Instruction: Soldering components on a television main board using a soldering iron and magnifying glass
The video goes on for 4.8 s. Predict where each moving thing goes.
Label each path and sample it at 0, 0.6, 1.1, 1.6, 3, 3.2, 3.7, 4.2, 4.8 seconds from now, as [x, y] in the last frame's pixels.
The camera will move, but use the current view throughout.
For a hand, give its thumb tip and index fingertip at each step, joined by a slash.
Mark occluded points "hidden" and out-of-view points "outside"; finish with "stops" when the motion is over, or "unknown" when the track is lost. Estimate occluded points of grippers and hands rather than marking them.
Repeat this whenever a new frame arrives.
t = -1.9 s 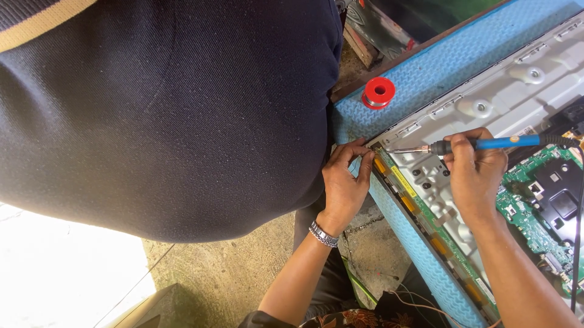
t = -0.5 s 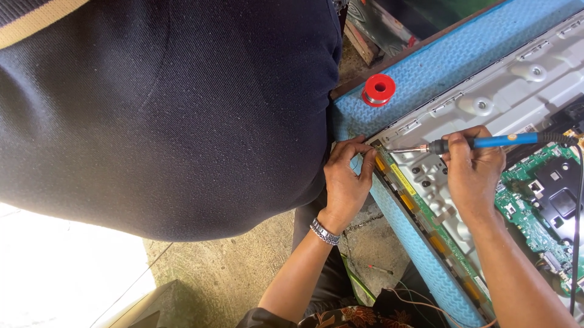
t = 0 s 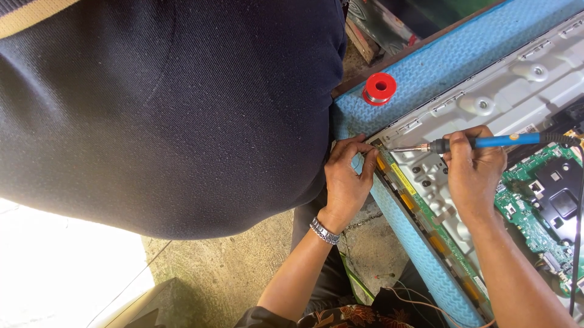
blue soldering iron: [472, 143] [471, 143] [471, 143] [471, 143] [471, 143] [471, 142] [470, 141] [471, 141] [472, 118]
right hand: [456, 134]/[447, 141] [454, 133]/[445, 141] [457, 133]/[447, 140] [455, 133]/[446, 141] [455, 134]/[447, 140] [455, 133]/[446, 140] [453, 132]/[446, 138] [456, 133]/[449, 138] [456, 112]/[449, 118]

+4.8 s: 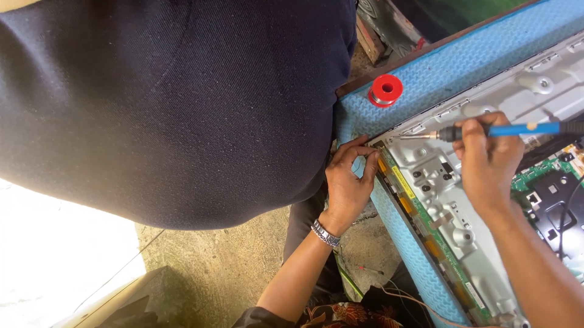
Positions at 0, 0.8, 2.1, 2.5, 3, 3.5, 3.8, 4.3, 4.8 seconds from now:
blue soldering iron: [484, 132] [478, 151] [476, 147] [475, 147] [476, 146] [476, 146] [474, 145] [482, 145] outside
right hand: [467, 125]/[460, 130] [462, 139]/[459, 143] [461, 140]/[454, 144] [459, 141]/[451, 146] [459, 139]/[452, 145] [461, 138]/[452, 145] [459, 138]/[452, 144] [468, 136]/[460, 140] [495, 302]/[495, 272]

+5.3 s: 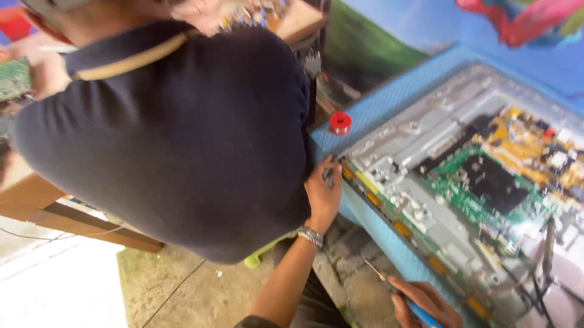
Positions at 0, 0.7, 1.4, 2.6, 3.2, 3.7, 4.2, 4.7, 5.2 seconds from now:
blue soldering iron: [410, 304] [460, 246] [415, 148] [404, 146] [401, 148] [401, 149] stops
left hand: [338, 168]/[338, 168] [338, 161]/[337, 162] [331, 159]/[335, 153] [331, 161]/[330, 153] [333, 157]/[332, 156] stops
right hand: [391, 294]/[386, 274] [449, 238]/[454, 221] [395, 148]/[395, 142] [386, 144]/[384, 144] [383, 145]/[381, 147] [383, 147]/[381, 146] [382, 149]/[380, 147] stops

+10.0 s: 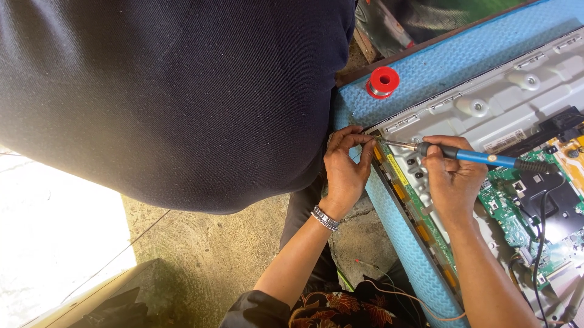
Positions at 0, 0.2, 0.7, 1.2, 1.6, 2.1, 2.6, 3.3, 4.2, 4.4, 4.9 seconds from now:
blue soldering iron: [455, 154] [455, 153] [456, 153] [455, 153] [456, 153] [456, 153] [455, 153] [457, 153] [385, 292] [447, 306] [466, 154]
right hand: [432, 147]/[427, 140] [432, 147]/[427, 139] [432, 147]/[427, 138] [432, 146]/[428, 139] [434, 146]/[428, 139] [434, 146]/[429, 138] [432, 147]/[428, 140] [434, 146]/[429, 138] [374, 286]/[375, 270] [420, 273]/[423, 261] [442, 147]/[435, 142]

